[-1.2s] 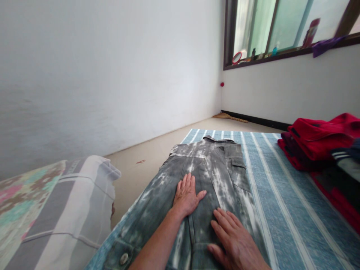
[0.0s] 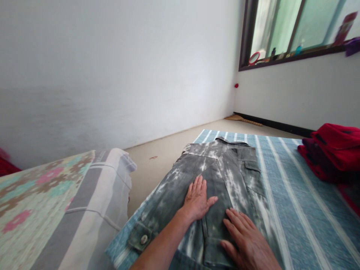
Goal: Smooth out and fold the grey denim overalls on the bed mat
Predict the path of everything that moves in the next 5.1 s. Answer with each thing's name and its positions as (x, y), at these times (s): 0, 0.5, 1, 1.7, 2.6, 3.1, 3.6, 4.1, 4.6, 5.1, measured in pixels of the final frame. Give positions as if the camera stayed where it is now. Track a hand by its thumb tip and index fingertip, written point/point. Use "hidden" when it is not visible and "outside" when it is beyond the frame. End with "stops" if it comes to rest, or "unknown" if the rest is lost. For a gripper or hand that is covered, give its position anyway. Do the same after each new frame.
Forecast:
grey tie-dye denim garment: (209, 194) (209, 194) (209, 194) (209, 194) (207, 190) (208, 187) (207, 185) (207, 185) (207, 185) (209, 188)

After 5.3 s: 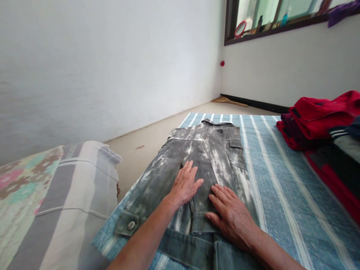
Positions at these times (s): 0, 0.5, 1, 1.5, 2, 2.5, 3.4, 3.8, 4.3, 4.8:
grey tie-dye denim garment: (195, 173) (193, 176) (193, 172) (192, 171) (195, 159) (195, 159) (196, 160) (196, 160) (193, 163) (190, 169)
left hand: (201, 180)/(199, 169) (199, 193)/(195, 180) (198, 220)/(196, 194) (199, 217)/(195, 194) (198, 208)/(196, 189) (201, 210)/(195, 187) (199, 211)/(198, 188) (198, 213)/(197, 189) (199, 220)/(196, 191) (197, 227)/(196, 194)
right hand: (208, 213)/(208, 198) (210, 217)/(209, 202) (209, 213)/(207, 199) (205, 214)/(208, 198) (205, 210)/(211, 202) (206, 209)/(212, 203) (202, 215)/(211, 202) (207, 208)/(218, 187) (201, 215)/(211, 188) (198, 214)/(204, 189)

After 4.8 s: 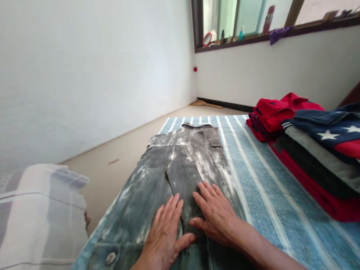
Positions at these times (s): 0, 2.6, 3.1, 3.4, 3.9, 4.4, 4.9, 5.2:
grey tie-dye denim garment: (175, 177) (177, 162) (178, 159) stops
left hand: (190, 237)/(184, 202) (209, 137)/(210, 135) (203, 132)/(205, 131) (197, 133)/(197, 132) (195, 131)/(197, 130) (193, 131)/(195, 130) stops
right hand: (189, 223)/(192, 195) (208, 147)/(204, 149) (208, 133)/(206, 135) (207, 134)/(207, 135) (207, 133)/(207, 135) (204, 135)/(206, 133) stops

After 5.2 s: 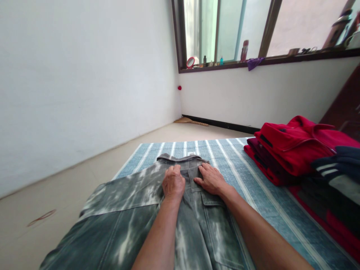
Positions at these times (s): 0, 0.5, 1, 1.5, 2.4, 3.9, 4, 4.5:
grey tie-dye denim garment: (146, 240) (146, 240) (147, 245) (147, 245) (148, 261) (147, 266) (147, 265) (148, 262)
left hand: (177, 172)/(180, 167) (188, 176)/(193, 172) (187, 177)/(191, 172) (192, 176)/(191, 173) (188, 175)/(192, 175) (168, 193)/(158, 188) (165, 192)/(156, 187) (155, 188)/(146, 182)
right hand: (195, 179)/(198, 173) (195, 179)/(198, 173) (195, 178)/(199, 173) (195, 176)/(200, 172) (192, 183)/(193, 178) (183, 192)/(188, 180) stops

